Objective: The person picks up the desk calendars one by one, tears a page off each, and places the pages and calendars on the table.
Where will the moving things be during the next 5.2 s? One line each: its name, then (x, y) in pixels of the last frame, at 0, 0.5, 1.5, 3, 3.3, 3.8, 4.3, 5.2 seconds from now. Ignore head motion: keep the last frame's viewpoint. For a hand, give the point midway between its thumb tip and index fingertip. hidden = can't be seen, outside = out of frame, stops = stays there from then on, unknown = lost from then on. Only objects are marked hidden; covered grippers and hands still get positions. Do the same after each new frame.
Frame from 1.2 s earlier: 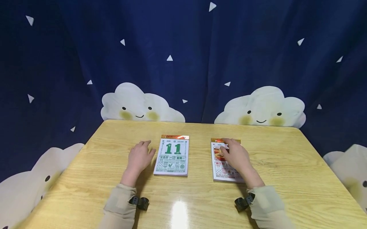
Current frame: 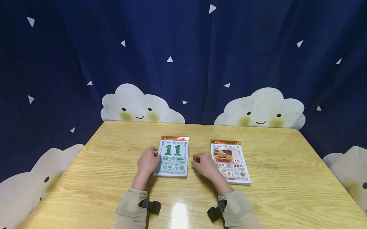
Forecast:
tear-off calendar pad with green pages (11, then 12): (172, 157) (172, 157) (175, 156) (185, 142) (188, 141) (191, 140) stops
calendar page with green 11: (172, 158) (172, 158) (175, 157) (186, 144) (188, 143) (192, 141) stops
left hand: (159, 153) (161, 159) (164, 152) (171, 141) (173, 141) (176, 140) stops
right hand: (194, 159) (189, 162) (190, 161) (203, 146) (206, 144) (210, 143) (195, 162) (194, 164)

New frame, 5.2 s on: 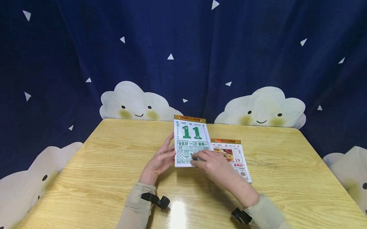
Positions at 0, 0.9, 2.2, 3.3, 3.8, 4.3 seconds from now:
tear-off calendar pad with green pages (11, then 12): (192, 141) (190, 140) (189, 144) (182, 141) (174, 140) (168, 140)
calendar page with green 11: (192, 143) (190, 141) (203, 117) (213, 108) (220, 107) (217, 113)
left hand: (177, 141) (175, 139) (175, 142) (168, 141) (160, 140) (154, 140)
right hand: (195, 164) (194, 160) (221, 112) (236, 105) (242, 104) (237, 110)

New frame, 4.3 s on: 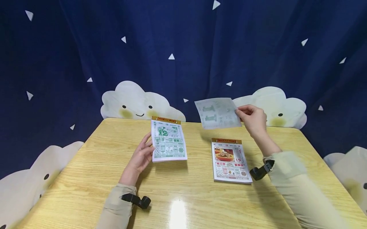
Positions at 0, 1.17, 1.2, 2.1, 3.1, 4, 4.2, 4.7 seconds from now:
calendar page with green 11: (218, 113) (197, 132) (198, 134) (196, 141) (199, 134) stops
left hand: (155, 139) (153, 141) (153, 141) (152, 142) (159, 139) (163, 135) (172, 137) (189, 147)
right hand: (237, 110) (206, 132) (206, 133) (198, 154) (202, 146) (213, 141) (221, 141) (234, 146)

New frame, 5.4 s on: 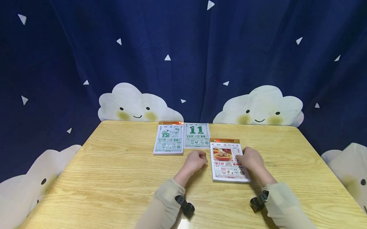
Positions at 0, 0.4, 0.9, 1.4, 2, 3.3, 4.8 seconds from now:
tear-off calendar pad (red 19, then green 20): (229, 160) (229, 161) (229, 162) (224, 161) (213, 152) (199, 148) (198, 149)
calendar page with red 19 and food photo: (229, 162) (230, 162) (230, 163) (224, 163) (213, 153) (199, 150) (194, 142)
left hand: (208, 158) (211, 159) (213, 160) (207, 158) (196, 148) (184, 147) (184, 147)
right hand: (242, 157) (245, 157) (245, 155) (240, 152) (229, 145) (214, 145) (208, 155)

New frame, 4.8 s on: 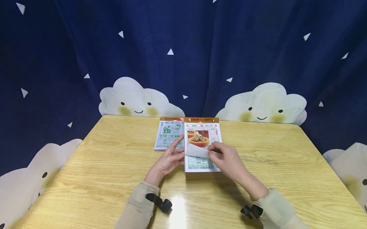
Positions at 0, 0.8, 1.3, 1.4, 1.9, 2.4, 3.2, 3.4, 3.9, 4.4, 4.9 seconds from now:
tear-off calendar pad (red 19, then green 20): (202, 147) (202, 148) (201, 147) (201, 147) (204, 148) (205, 147) (206, 146) (204, 145) (198, 147) (195, 148) (195, 150)
calendar page with red 19 and food photo: (201, 141) (209, 132) (217, 124) (217, 124) (223, 122) (222, 119) (231, 111) (231, 111) (240, 104) (256, 102) (253, 110)
left hand: (186, 144) (185, 143) (183, 142) (183, 142) (186, 143) (186, 143) (188, 143) (186, 143) (181, 144) (177, 146) (178, 148)
right hand: (210, 153) (222, 130) (232, 120) (233, 120) (239, 117) (237, 112) (249, 107) (250, 106) (261, 101) (276, 100) (276, 107)

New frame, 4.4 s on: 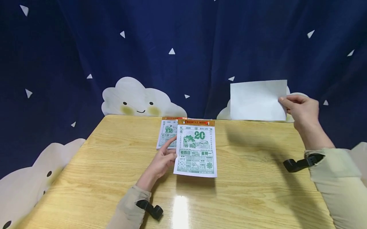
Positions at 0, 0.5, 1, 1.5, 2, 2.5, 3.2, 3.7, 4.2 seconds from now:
tear-off calendar pad (red 19, then green 20): (196, 148) (197, 150) (199, 154) (200, 158) (200, 161) (203, 162) (204, 166) stops
calendar page with red 19 and food photo: (258, 101) (255, 110) (253, 117) (252, 125) (251, 129) (255, 132) (242, 148) (240, 156) (239, 164)
left hand: (179, 146) (179, 147) (182, 149) (185, 153) (186, 155) (188, 157) (189, 162) stops
right hand: (279, 99) (279, 106) (277, 115) (275, 121) (272, 125) (271, 127) (257, 150) (250, 167) (246, 181)

